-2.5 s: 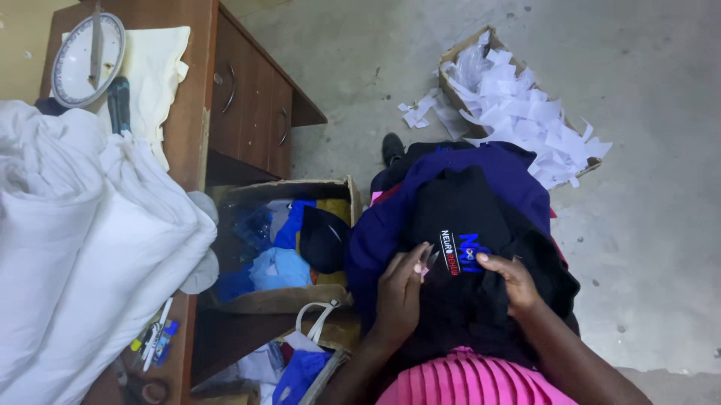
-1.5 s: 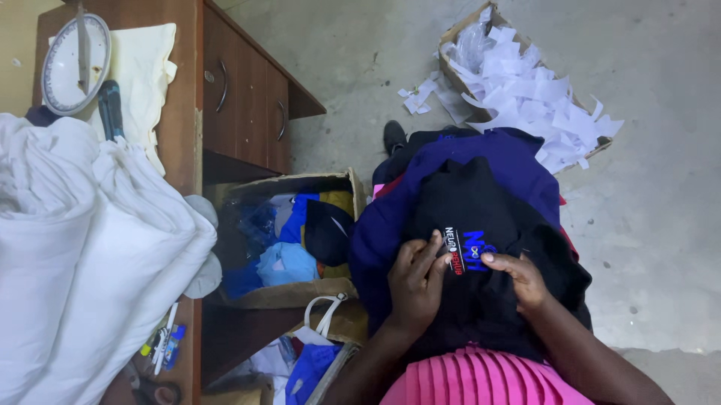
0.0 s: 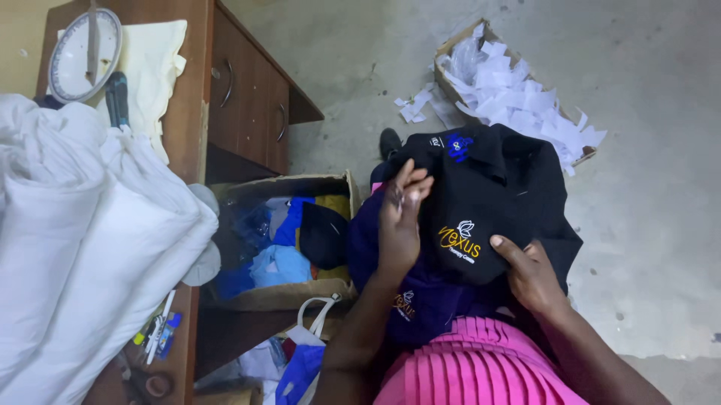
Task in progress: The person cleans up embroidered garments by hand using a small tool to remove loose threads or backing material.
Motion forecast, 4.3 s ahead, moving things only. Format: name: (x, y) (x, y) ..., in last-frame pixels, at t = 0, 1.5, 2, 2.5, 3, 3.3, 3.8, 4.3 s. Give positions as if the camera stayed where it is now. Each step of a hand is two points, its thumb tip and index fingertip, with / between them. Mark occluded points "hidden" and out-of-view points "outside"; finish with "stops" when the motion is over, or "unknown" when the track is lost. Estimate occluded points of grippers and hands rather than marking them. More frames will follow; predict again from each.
black embroidered polo shirt: (490, 208) (360, 200) (378, 218) (541, 196) stops
light blue embroidered garment: (279, 267) (279, 267) (279, 267) (275, 235) (443, 161) (469, 190) (444, 208) (407, 234)
left hand: (415, 191)/(409, 164) (315, 229)/(315, 222) (261, 287)/(266, 287) (257, 239)/(265, 231) (421, 271)/(433, 282) (451, 279)/(462, 270) (402, 253)/(385, 235) (448, 324)/(460, 304)
right hand: (489, 231)/(476, 227) (396, 267)/(390, 259) (415, 240)/(424, 248) (420, 227)/(419, 241) (485, 204)/(481, 211) (490, 246)/(479, 242) (472, 234)/(457, 231) (454, 208)/(462, 215)

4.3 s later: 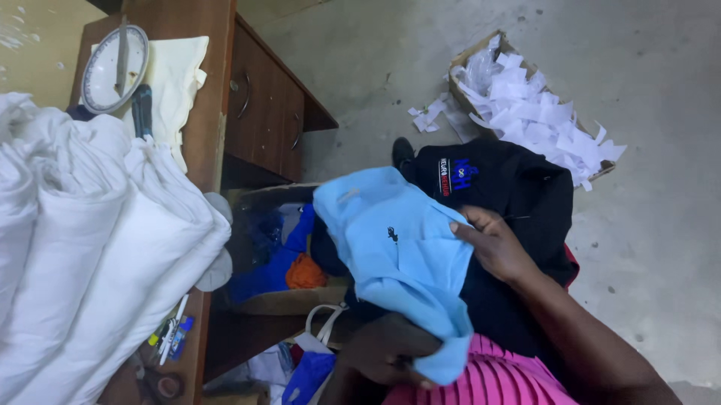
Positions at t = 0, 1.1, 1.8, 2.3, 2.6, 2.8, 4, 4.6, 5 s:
light blue embroidered garment: (400, 253) (383, 246) (433, 257) (445, 246) stops
small thread snips: hidden hidden hidden (444, 273) (435, 296) (402, 270) (385, 257) (414, 263) (400, 271)
left hand: (436, 344)/(451, 324) (362, 244)/(366, 240) (414, 349)/(415, 345) (447, 277)/(450, 271) (447, 289)/(449, 291) (425, 261)/(417, 255) (402, 249)/(405, 236) (430, 259)/(431, 264) (420, 262)/(421, 264)
right hand: (447, 228)/(454, 235) (421, 354)/(415, 325) (521, 230)/(525, 219) (490, 263)/(480, 238) (460, 250)/(457, 231) (474, 242)/(448, 238) (482, 252)/(460, 241) (479, 251)/(472, 223) (508, 252)/(546, 278)

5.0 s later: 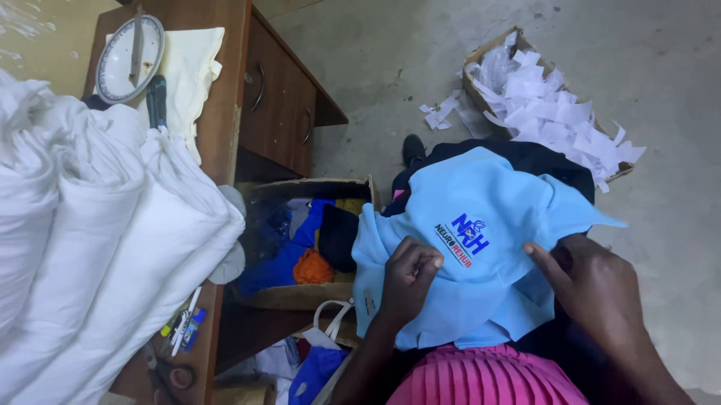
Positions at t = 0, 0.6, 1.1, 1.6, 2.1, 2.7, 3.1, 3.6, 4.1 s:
small thread snips: (418, 267) (421, 259) (449, 249) (446, 250) (451, 246) (457, 248) (435, 253) (423, 235) (442, 237)
left hand: (439, 258)/(440, 261) (445, 252)/(428, 233) (448, 258)/(449, 239) (441, 262)/(440, 239) (448, 260)/(446, 238) (455, 262)/(459, 243) (443, 261)/(433, 235) (437, 224)/(438, 218) (448, 234)/(444, 229)
right hand: (530, 251)/(569, 277) (463, 233)/(460, 236) (474, 230)/(465, 232) (481, 227)/(473, 226) (478, 228)/(472, 228) (480, 226)/(475, 228) (479, 229)/(474, 228) (476, 240)/(472, 240) (485, 227)/(486, 234)

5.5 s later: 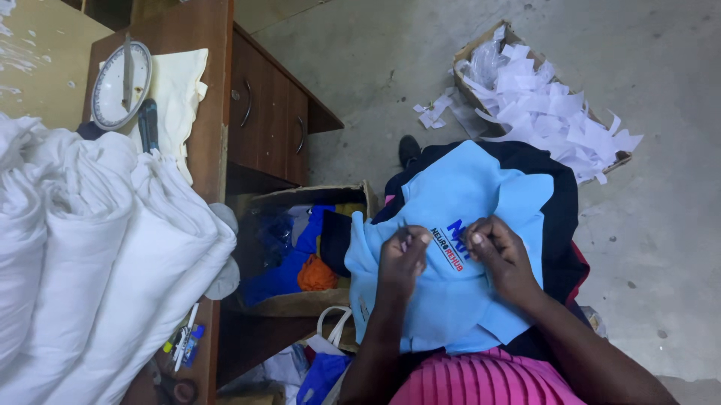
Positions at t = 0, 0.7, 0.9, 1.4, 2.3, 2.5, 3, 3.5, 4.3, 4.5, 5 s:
small thread snips: (407, 239) (415, 241) (402, 233) (395, 235) (407, 260) (413, 267) (403, 252) (419, 255) (393, 243) (401, 242) (398, 251)
left hand: (427, 236)/(428, 237) (433, 246)/(430, 246) (428, 243)/(420, 251) (421, 242)/(419, 246) (409, 247)/(418, 242) (417, 252)/(423, 248) (410, 243)/(422, 238) (420, 242)/(418, 243) (403, 247)/(405, 230) (418, 236)/(414, 236) (418, 235)/(417, 234)
right hand: (477, 232)/(477, 247) (466, 242)/(467, 257) (463, 235)/(465, 250) (427, 267)/(432, 220) (429, 266)/(428, 221) (429, 263)/(427, 219) (428, 262)/(426, 217) (429, 264)/(425, 220) (429, 264)/(427, 222) (428, 255)/(425, 225) (416, 234)/(417, 235)

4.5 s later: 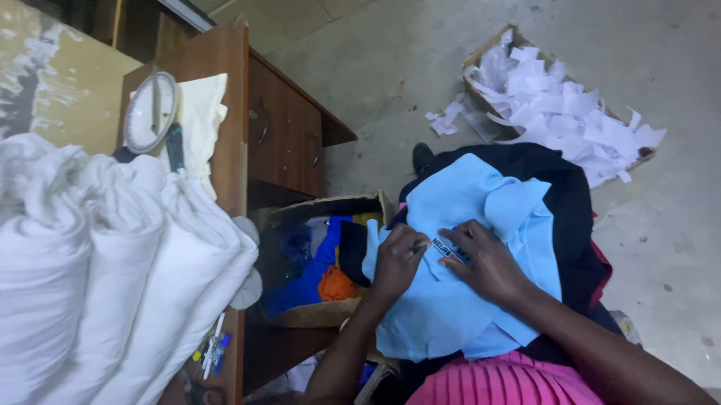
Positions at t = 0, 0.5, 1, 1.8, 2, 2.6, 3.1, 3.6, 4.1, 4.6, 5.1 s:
light blue embroidered garment: (465, 254) (461, 257) (462, 255) (461, 255) (461, 254) (460, 253) (459, 251) (458, 252) (465, 271) (464, 265) (472, 258)
small thread snips: (416, 247) (412, 256) (404, 242) (425, 246) (425, 246) (426, 247) (461, 286) (474, 317) (489, 351) (513, 344) (443, 273)
left hand: (431, 241)/(428, 241) (432, 240)/(431, 239) (404, 252)/(398, 229) (419, 258)/(424, 241) (417, 256)/(420, 237) (418, 262)/(425, 244) (482, 303)/(463, 271) (434, 302)/(438, 300) (495, 353)/(503, 347) (509, 331)/(511, 334) (447, 284)/(436, 252)
right hand: (442, 260)/(438, 231) (430, 239)/(431, 241) (427, 243)/(426, 237) (435, 238)/(431, 237) (437, 235)/(434, 233) (434, 240)/(434, 238) (473, 224)/(468, 229) (546, 235)/(541, 278) (501, 293)/(484, 254) (483, 278)/(470, 278) (510, 258)/(497, 256)

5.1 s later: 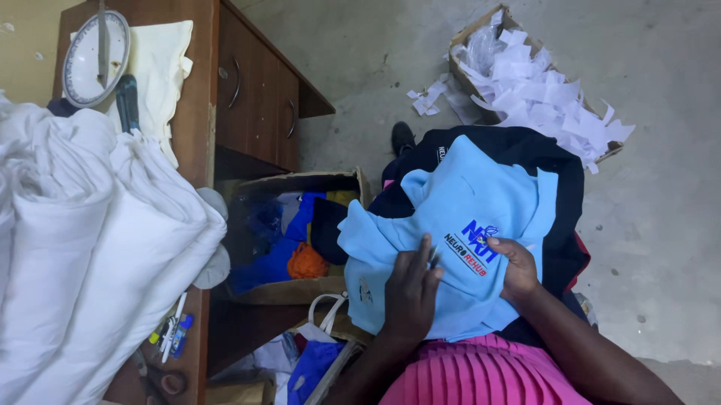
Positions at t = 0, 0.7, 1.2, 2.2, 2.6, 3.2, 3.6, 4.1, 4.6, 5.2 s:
small thread snips: (433, 259) (441, 259) stops
left hand: (436, 271)/(425, 237) (444, 267)/(437, 241) (442, 264)/(436, 241) (442, 258)/(445, 240) (446, 264)/(443, 244) stops

